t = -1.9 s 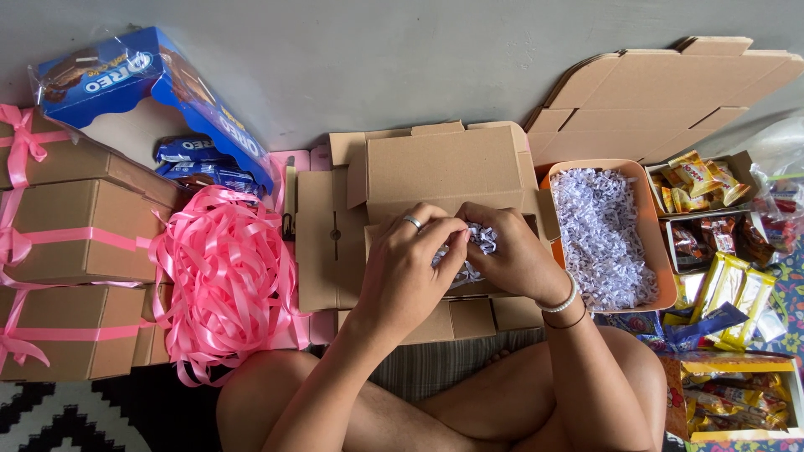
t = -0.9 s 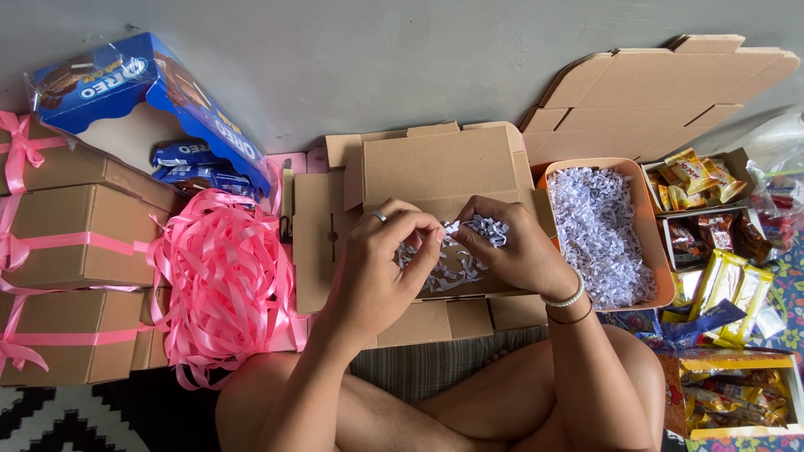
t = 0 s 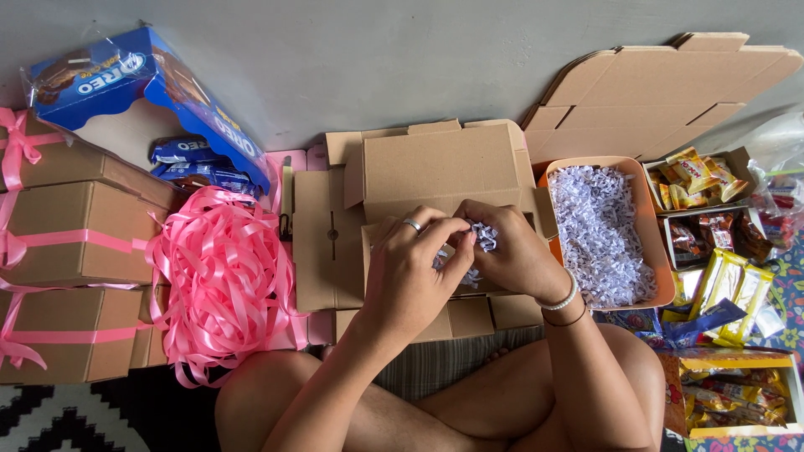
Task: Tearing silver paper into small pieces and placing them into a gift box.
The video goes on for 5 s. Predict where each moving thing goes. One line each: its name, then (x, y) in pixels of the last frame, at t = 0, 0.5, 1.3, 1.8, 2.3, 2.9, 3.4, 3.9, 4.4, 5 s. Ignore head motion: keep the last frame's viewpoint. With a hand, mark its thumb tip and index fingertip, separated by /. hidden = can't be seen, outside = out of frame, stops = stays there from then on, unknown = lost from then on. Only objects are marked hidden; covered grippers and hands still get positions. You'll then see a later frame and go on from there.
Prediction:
left hand: (468, 234)/(466, 231) (468, 237)/(468, 235) (436, 233)/(438, 236) (464, 234)/(471, 230) (447, 223)/(454, 222) (474, 242)/(478, 235) (469, 225)/(475, 225) (437, 252)/(445, 235) (469, 232)/(475, 232) (450, 250)/(448, 246)

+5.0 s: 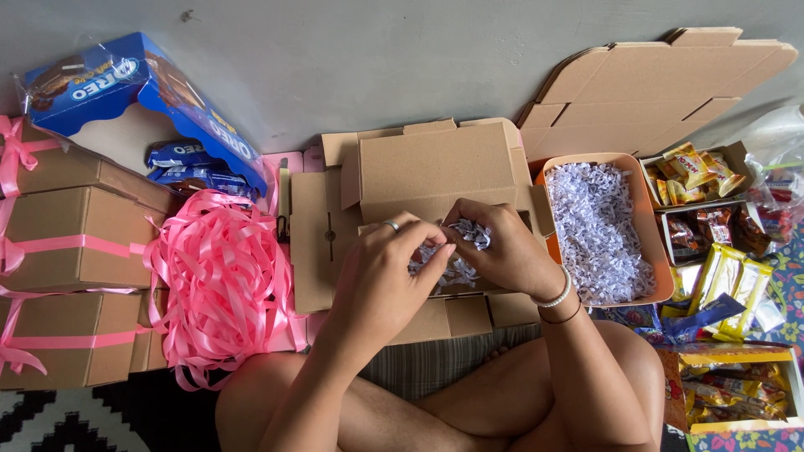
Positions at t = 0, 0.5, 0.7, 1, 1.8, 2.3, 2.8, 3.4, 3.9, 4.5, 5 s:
clump of shredded silver-white paper: (471, 234) (474, 245) (477, 239) (471, 234) (473, 231) (475, 229) (477, 229) (480, 226) (489, 218) (479, 224) (478, 221)
left hand: (445, 249)/(442, 246) (471, 231)/(474, 230) (461, 229)/(466, 229) (441, 243)/(450, 233) (452, 224)/(462, 225) (474, 259)/(458, 237) (464, 241)/(466, 242) (466, 230)/(468, 235) (464, 242)/(468, 248) (471, 239)/(478, 237) (441, 236)/(442, 238)
right hand: (448, 238)/(452, 238) (449, 251)/(465, 250) (452, 248)/(459, 247) (451, 236)/(453, 236) (453, 241)/(459, 236) (453, 238)/(460, 234) (460, 238)/(458, 227) (461, 233)/(464, 231) (468, 203)/(470, 218) (456, 224)/(461, 223) (458, 219)/(467, 222)

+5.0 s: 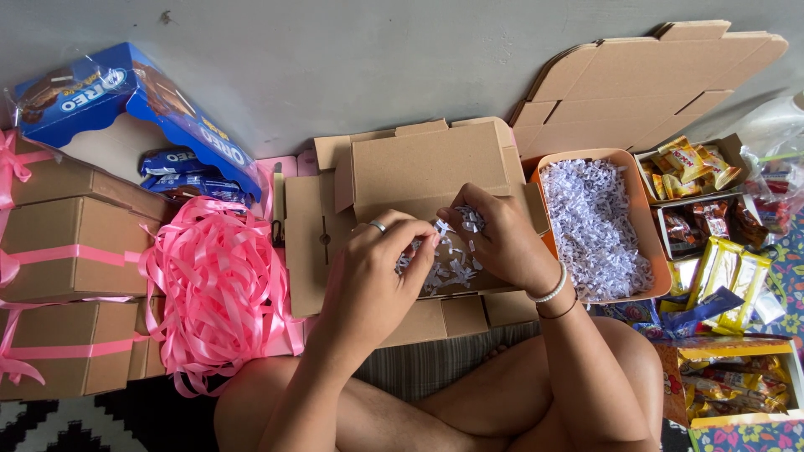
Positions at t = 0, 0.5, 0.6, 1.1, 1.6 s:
left hand: (430, 237)/(432, 239) (474, 251)/(474, 248) (457, 254)/(464, 252) (453, 234)/(459, 232) (434, 227)/(442, 224)

